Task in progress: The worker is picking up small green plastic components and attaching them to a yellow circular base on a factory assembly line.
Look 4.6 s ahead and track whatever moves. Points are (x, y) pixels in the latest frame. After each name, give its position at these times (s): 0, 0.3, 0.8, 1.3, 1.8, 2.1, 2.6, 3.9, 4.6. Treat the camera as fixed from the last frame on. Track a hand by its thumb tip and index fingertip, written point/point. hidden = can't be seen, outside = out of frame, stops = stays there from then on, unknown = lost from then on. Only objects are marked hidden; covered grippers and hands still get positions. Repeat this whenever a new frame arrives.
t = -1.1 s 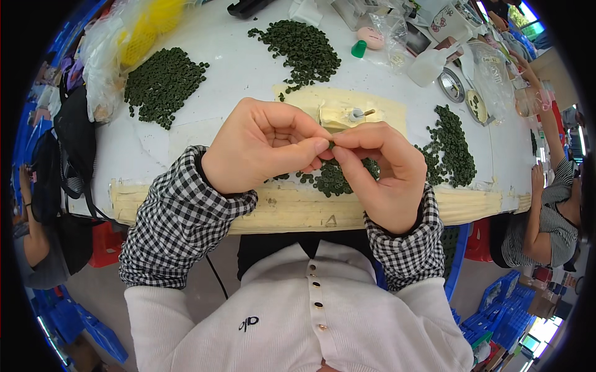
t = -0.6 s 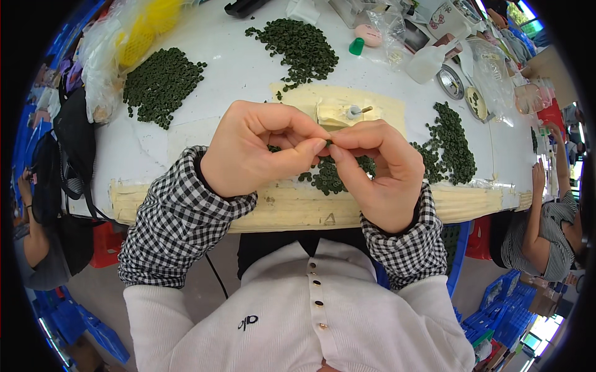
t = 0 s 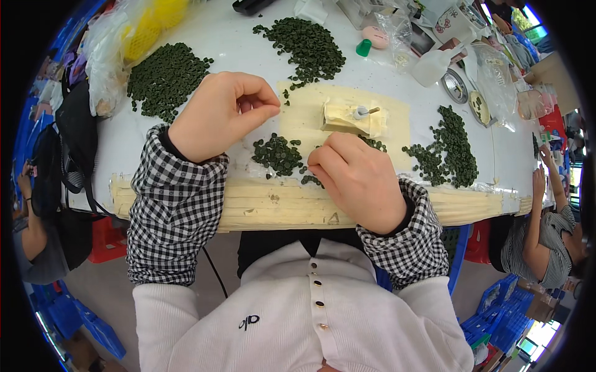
small green plastic component: hidden hidden (323, 150) (338, 145) (337, 143) (332, 141) (334, 140) (334, 138) (331, 156)
left hand: (271, 112)/(271, 108) (283, 105)/(284, 97) (314, 121)/(317, 118) (310, 124)/(321, 117) (313, 139)/(322, 126) (318, 150)/(325, 132) (321, 148)/(324, 133) (322, 147)/(320, 133) (321, 158)/(323, 148)
right hand: (321, 168)/(326, 164) (325, 168)/(327, 161) (336, 156)/(331, 141) (340, 152)/(338, 137) (343, 150)/(344, 137) (341, 150)/(341, 137) (342, 145)/(346, 133) (341, 147)/(344, 134) (337, 163)/(342, 152)

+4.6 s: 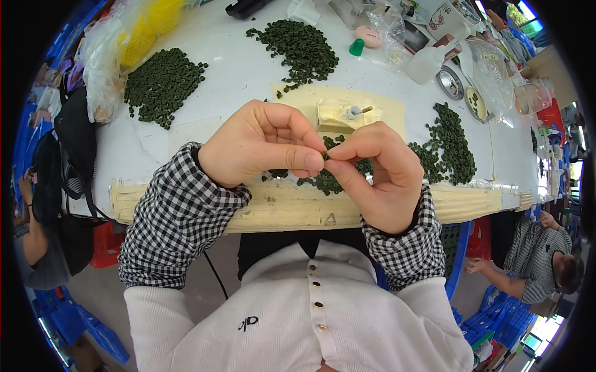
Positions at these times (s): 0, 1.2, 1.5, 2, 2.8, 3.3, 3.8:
small green plastic component: (325, 156) (325, 152) (326, 151) (328, 146) (328, 148) (281, 146) hidden
left hand: (315, 159)/(317, 148) (312, 149)/(319, 152) (312, 148)/(317, 151) (313, 147)/(319, 147) (311, 153)/(317, 149) (274, 150)/(272, 147) (210, 268)/(239, 265)
right hand: (331, 164)/(336, 152) (330, 157)/(337, 150) (329, 156)/(339, 151) (336, 151)/(341, 144) (335, 158)/(337, 146) (324, 166)/(328, 160) (320, 168)/(328, 164)

